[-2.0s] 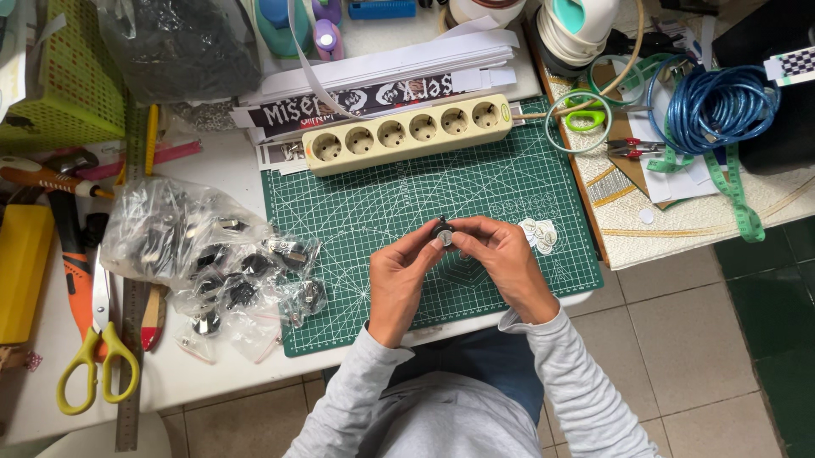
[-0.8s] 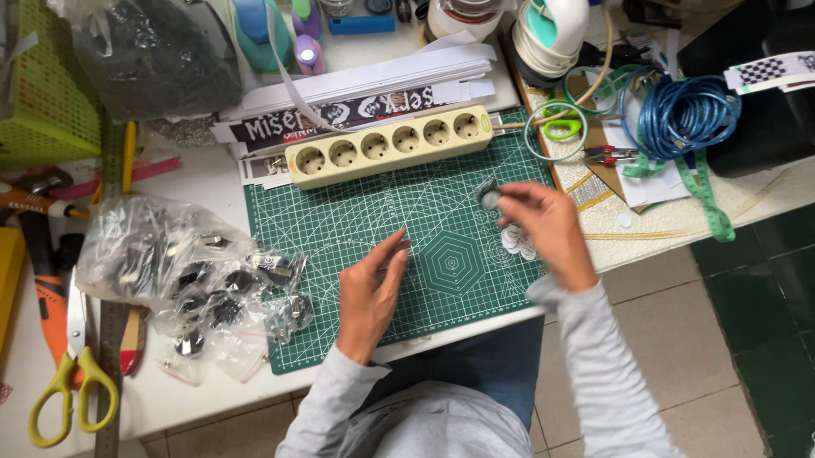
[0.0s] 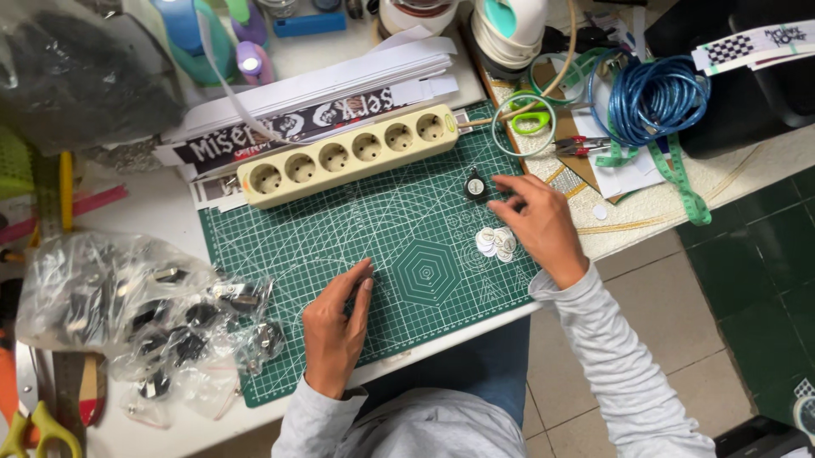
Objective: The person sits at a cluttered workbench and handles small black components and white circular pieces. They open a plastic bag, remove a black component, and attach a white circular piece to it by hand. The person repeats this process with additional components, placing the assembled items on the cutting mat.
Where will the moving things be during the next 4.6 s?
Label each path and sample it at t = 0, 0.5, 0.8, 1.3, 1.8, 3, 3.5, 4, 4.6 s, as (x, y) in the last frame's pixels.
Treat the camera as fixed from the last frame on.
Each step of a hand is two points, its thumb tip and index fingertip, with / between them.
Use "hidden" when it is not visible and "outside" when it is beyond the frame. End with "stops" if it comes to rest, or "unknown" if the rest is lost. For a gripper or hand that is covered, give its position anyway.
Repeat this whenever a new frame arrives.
small packet with black component: (264, 338) (264, 338) (264, 338) (264, 338) (284, 350) (321, 324) (308, 340) (265, 351) (265, 351)
small packet with black component: (241, 296) (241, 296) (241, 296) (241, 296) (241, 296) (241, 296) (221, 306) (245, 336) (300, 296)
left hand: (369, 281)/(367, 260) (371, 278)/(369, 257) (361, 281)/(357, 261) (309, 351)/(302, 338) (215, 376)/(177, 356) (247, 324)/(219, 290) (220, 329)/(195, 314) (240, 343)/(224, 328) (274, 336)/(247, 313)
right hand: (492, 206)/(495, 179) (476, 187)/(486, 157) (496, 199)/(500, 168) (347, 317)/(340, 300) (298, 378)/(283, 358) (330, 316)/(308, 297) (324, 343)/(296, 317) (303, 284)/(273, 264) (276, 282)/(271, 262)

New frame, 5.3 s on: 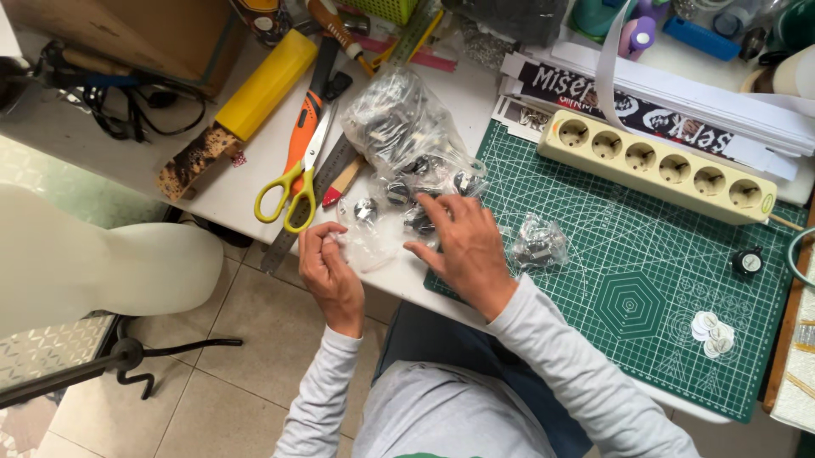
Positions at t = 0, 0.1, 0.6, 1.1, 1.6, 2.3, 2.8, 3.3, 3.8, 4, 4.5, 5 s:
small empty clear wrapper: (336, 238) (339, 231) (365, 234) (355, 233) (356, 231) (321, 231) hidden hidden hidden hidden hidden hidden
small packet with black component: (365, 211) (365, 211) (365, 211) (365, 211) (365, 211) (365, 211) (362, 202) (385, 232) (500, 258) (509, 255) (493, 256) hidden
small packet with black component: (419, 221) (422, 224) (433, 213) (440, 223) (491, 238) (504, 229) (513, 223) (513, 223) (513, 223) (513, 223) hidden hidden
small packet with black component: (399, 192) (399, 192) (399, 192) (399, 192) (399, 192) (399, 192) (447, 243) (491, 255) hidden hidden hidden hidden
small packet with black component: (465, 182) (465, 182) (465, 182) (465, 182) (465, 182) (465, 182) (465, 182) (472, 181) (568, 191) (600, 200) (506, 212) (497, 214)
left hand: (326, 237)/(337, 227) (339, 229)/(340, 226) (389, 229)/(360, 221) (370, 225)/(354, 216) (369, 222)/(355, 213) (333, 217)/(324, 208) (362, 214)/(347, 183) (394, 243)/(375, 224) (504, 276)/(492, 245) (512, 278)/(500, 240) (406, 180)/(384, 156) (399, 137)/(386, 138)
right hand: (414, 242)/(423, 198) (415, 243)/(422, 208) (428, 239)/(428, 215) (441, 241)/(440, 202) (517, 268)/(514, 235) (475, 243)/(471, 224) (457, 260)/(453, 225) (467, 213)/(472, 169) (563, 206)/(564, 165) (599, 219)/(606, 180) (493, 215)/(501, 200) (504, 224)/(506, 209)

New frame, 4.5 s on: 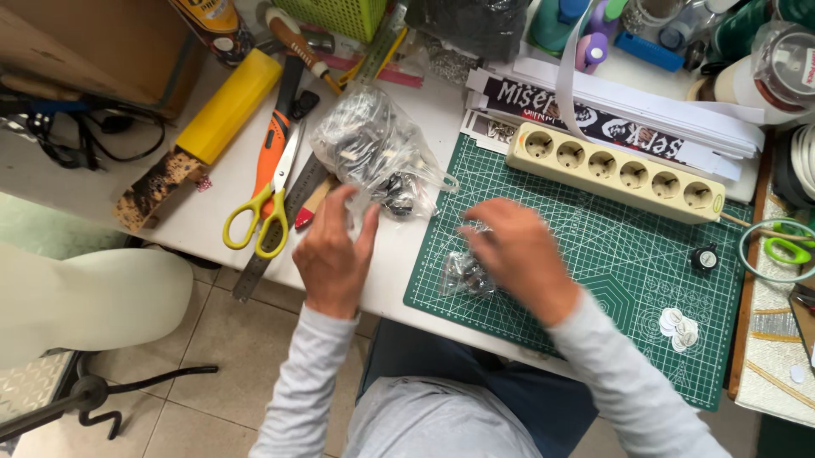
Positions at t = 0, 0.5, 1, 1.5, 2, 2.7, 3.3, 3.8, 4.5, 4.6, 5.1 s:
small packet with black component: hidden hidden hidden hidden hidden (379, 183) (437, 192) (482, 217) hidden hidden hidden
small packet with black component: hidden hidden hidden hidden hidden hidden hidden hidden (390, 167) (396, 175) (469, 214)
left hand: (376, 206)/(353, 185) (366, 166)/(353, 167) (369, 167)/(356, 171) (374, 158)/(364, 162) (372, 162)/(360, 163) (362, 166)/(350, 169) (358, 172)/(346, 174) (369, 167)/(359, 171) (379, 163)/(369, 167) stops
right hand: (463, 235)/(469, 220) (474, 244)/(474, 228) (417, 193)/(411, 188) (423, 230)/(411, 213) (427, 197)/(422, 171) (382, 207)/(387, 175) (439, 202)/(437, 193) (488, 234)/(494, 217) (396, 183)/(401, 163) (397, 183)/(396, 158) (493, 246)/(481, 230)

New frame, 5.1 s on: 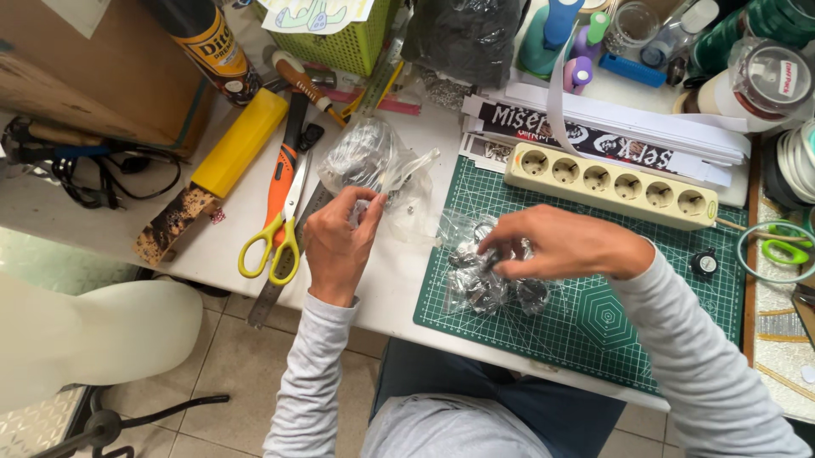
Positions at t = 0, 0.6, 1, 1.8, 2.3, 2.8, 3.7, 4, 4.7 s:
small packet with black component: hidden (392, 195) (390, 204) (393, 228) (438, 221) (490, 223) hidden hidden hidden
left hand: (382, 196)/(373, 199) (379, 193)/(369, 194) (377, 199)/(367, 200) (373, 210)/(364, 209) (370, 215)/(361, 217) (398, 203)/(389, 204) (391, 222)/(380, 229) (391, 220)/(380, 225) (415, 239)/(393, 252)
right hand: (499, 267)/(486, 251) (402, 205)/(399, 183) (414, 209)/(411, 195) (393, 247)/(396, 215) (437, 239)/(441, 220) (486, 223)/(498, 199) (417, 216)/(414, 203) (442, 187)/(425, 168) (412, 222)/(419, 200)

